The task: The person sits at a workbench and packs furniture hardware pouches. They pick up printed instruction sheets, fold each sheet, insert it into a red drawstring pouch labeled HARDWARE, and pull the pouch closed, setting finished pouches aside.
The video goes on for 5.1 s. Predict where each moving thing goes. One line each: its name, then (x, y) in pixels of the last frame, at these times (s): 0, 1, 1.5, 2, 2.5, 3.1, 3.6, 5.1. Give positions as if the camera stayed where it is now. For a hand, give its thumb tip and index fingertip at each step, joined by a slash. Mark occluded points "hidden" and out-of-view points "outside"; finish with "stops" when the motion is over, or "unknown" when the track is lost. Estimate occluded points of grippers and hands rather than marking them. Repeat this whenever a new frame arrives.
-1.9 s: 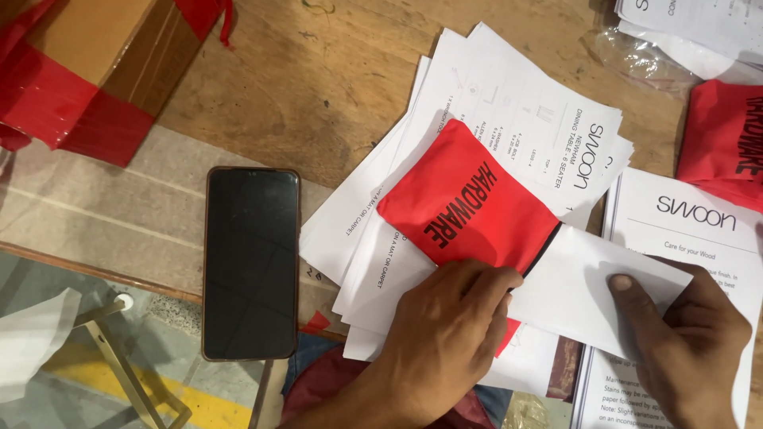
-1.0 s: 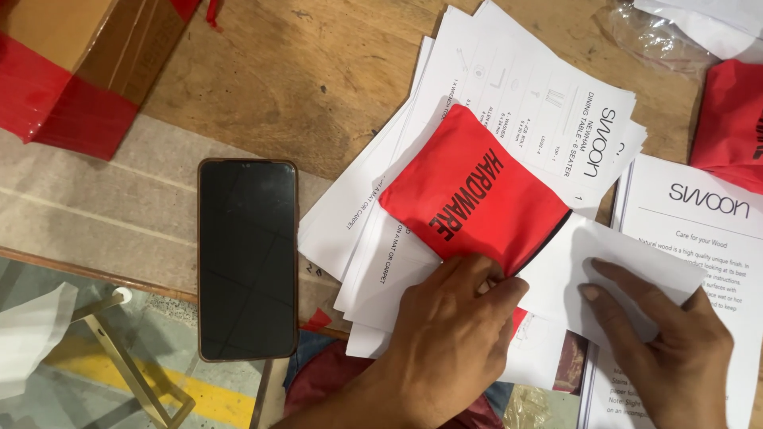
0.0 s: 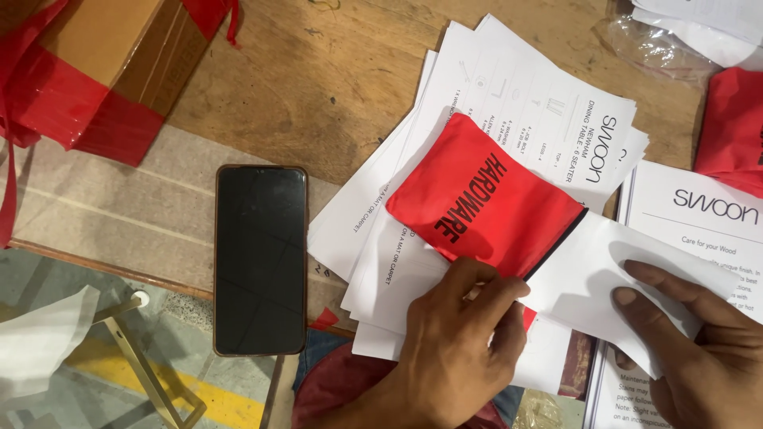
red HARDWARE pouch: (486, 206) (483, 205) (488, 202) (499, 210) (513, 220) (511, 228) (525, 208) (472, 205)
folded white paper: (626, 286) (626, 287) (611, 282) (627, 276) (621, 268) (617, 281) (626, 273) (550, 253)
left hand: (516, 312)/(521, 289) (518, 315)/(522, 285) (547, 305)/(543, 272) (560, 308)/(562, 286) (578, 311)/(585, 285) (582, 333)/(594, 296) (584, 332)/(590, 304) (512, 268)/(537, 218)
right hand: (623, 300)/(629, 275) (631, 301)/(627, 289) (611, 299)/(600, 281) (597, 295)/(582, 271) (592, 289)/(586, 269) (589, 296)/(587, 261) (578, 295)/(609, 239) (556, 315)/(572, 241)

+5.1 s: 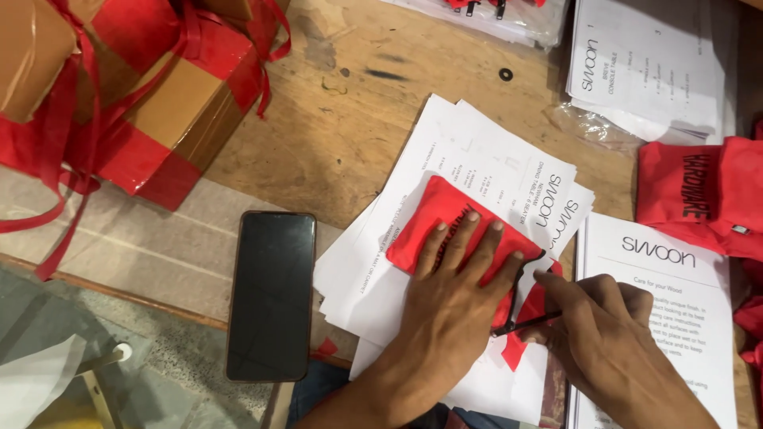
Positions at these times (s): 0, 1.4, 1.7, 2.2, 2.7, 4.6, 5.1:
red HARDWARE pouch: (465, 244) (468, 253) (469, 253) (479, 265) (486, 266) outside hidden
left hand: (502, 295)/(518, 251) (496, 351)/(484, 299) (500, 356)/(489, 307) (494, 361)/(492, 327) (493, 359)/(496, 336) unknown
right hand: (544, 342)/(549, 274) (517, 359)/(512, 330) (524, 345)/(526, 326) (586, 286)/(593, 255) (565, 314)/(561, 268) outside unknown

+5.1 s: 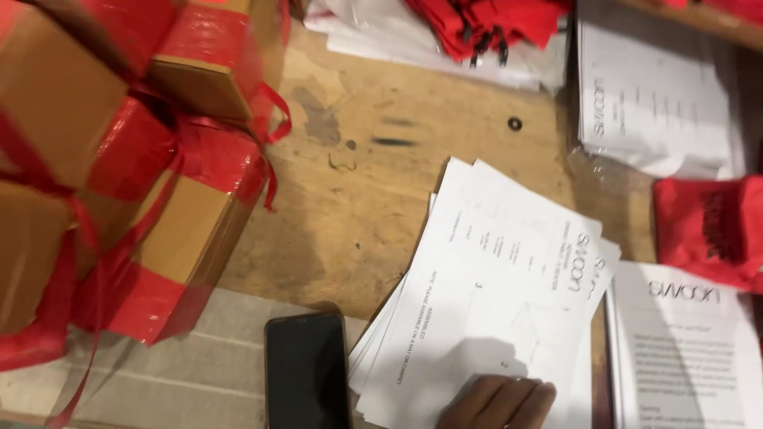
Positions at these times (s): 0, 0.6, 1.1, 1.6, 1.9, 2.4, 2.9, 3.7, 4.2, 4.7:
dining table assembly instruction sheet: (489, 310) (531, 326) (530, 360) (533, 346) (513, 332) (517, 341) (527, 333) (521, 324) (522, 322) (528, 329)
left hand: (546, 414)/(544, 393) outside/(565, 402) outside outside outside outside outside/(522, 425) (521, 427)/(532, 412) stops

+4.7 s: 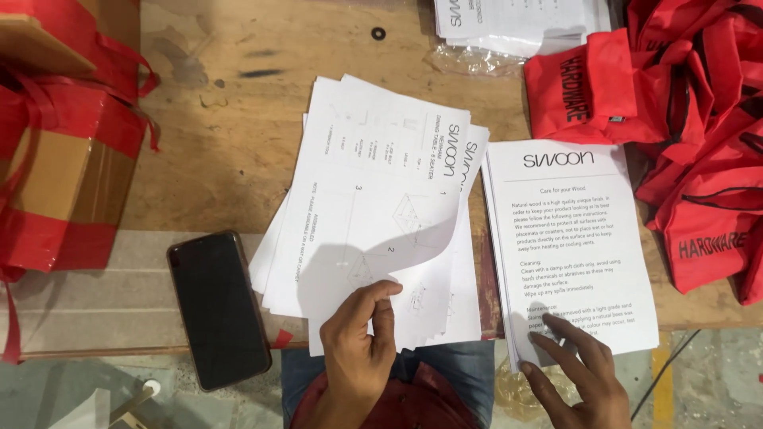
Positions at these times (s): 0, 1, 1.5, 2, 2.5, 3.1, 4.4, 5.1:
dining table assembly instruction sheet: (387, 214) (389, 214) (387, 210) (386, 206) (389, 209) (389, 203) (468, 215) (485, 238)
wood care instruction sheet: (572, 248) (572, 248) (572, 248) (570, 237) (558, 260) (500, 239) (538, 282) (522, 234)
left hand: (385, 299)/(393, 284) (387, 294)/(394, 282) (386, 294)/(393, 282) (390, 292)/(397, 281) (398, 295)/(398, 277) (389, 299)/(386, 278) (460, 327)/(466, 309) (538, 381)/(588, 330)
right hand: (526, 368)/(532, 339) (550, 373)/(557, 342) (524, 392)/(568, 331) (550, 360)/(559, 330) (554, 356)/(570, 359) (461, 324)/(460, 302) (561, 337)/(612, 295) (546, 323)/(562, 284)

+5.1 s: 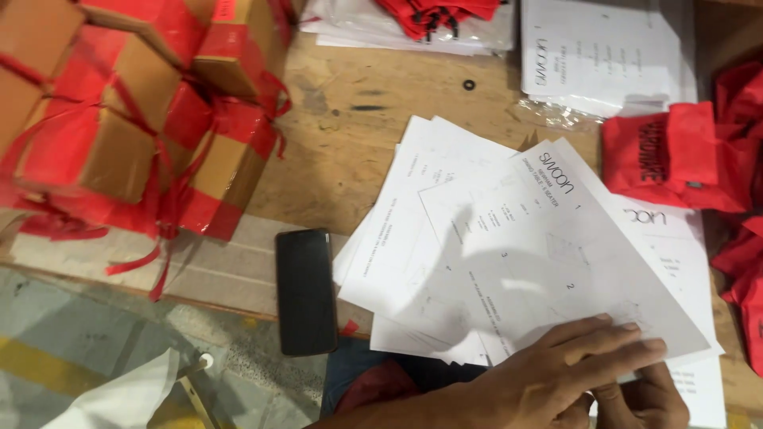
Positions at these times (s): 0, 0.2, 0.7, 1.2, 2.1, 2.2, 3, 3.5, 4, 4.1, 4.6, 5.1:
dining table assembly instruction sheet: (548, 268) (576, 259) (563, 285) (565, 282) (560, 232) (557, 239) (561, 221) (529, 209) (561, 213) (567, 219) (554, 231) (523, 325)
wood care instruction sheet: (584, 274) (617, 232) (578, 208) (579, 220) (575, 199) (569, 224) (569, 211) (534, 206) (570, 203) (576, 208) (565, 216) (529, 317)
left hand: (592, 399)/(646, 351) (522, 313)/(509, 250) (449, 240)/(413, 166) (431, 251)/(424, 238) (427, 257)/(407, 232) (429, 253)/(405, 231) (423, 254)/(403, 236) (444, 277)/(446, 236) (478, 306)/(500, 242) (480, 311)/(504, 242) (477, 309)/(494, 247) (443, 292)/(462, 267)
right hand: (602, 364)/(622, 329) (613, 349)/(631, 320) (666, 301)/(659, 295) (688, 283)/(700, 289) (601, 260)/(666, 231) (598, 258)/(672, 230) (627, 252)/(676, 240) (544, 294)/(557, 273) (484, 304)/(499, 262) (484, 307)/(500, 265) (482, 311)/(495, 266) (563, 302)/(579, 286)

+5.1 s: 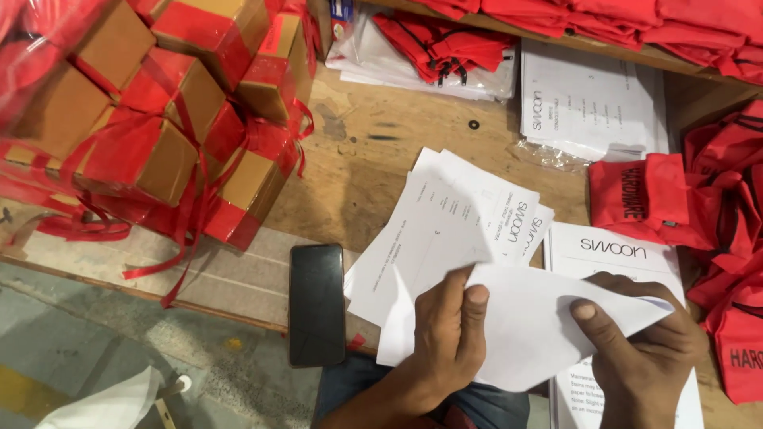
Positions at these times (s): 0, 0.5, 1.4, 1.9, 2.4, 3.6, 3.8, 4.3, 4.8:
dining table assembly instruction sheet: (548, 322) (548, 341) (531, 331) (537, 346) (582, 297) (560, 344) (549, 347) (558, 345) (532, 353)
wood care instruction sheet: (548, 322) (548, 341) (531, 331) (537, 346) (582, 297) (560, 344) (549, 347) (558, 345) (532, 353)
left hand: (479, 286)/(492, 268) (489, 294)/(485, 256) (539, 257)/(567, 267) (528, 282)/(537, 256) (504, 288)/(507, 273) (507, 336)/(524, 315) (510, 341)/(526, 308) (507, 350)/(509, 324) (490, 367)/(515, 339)
right hand: (583, 304)/(597, 291) (632, 330)/(640, 340) (530, 403)/(522, 396) (593, 372)/(585, 346) (595, 339)/(598, 331) (644, 322)/(631, 304) (600, 330)/(602, 310) (613, 333)/(621, 323) (545, 359)/(545, 333)

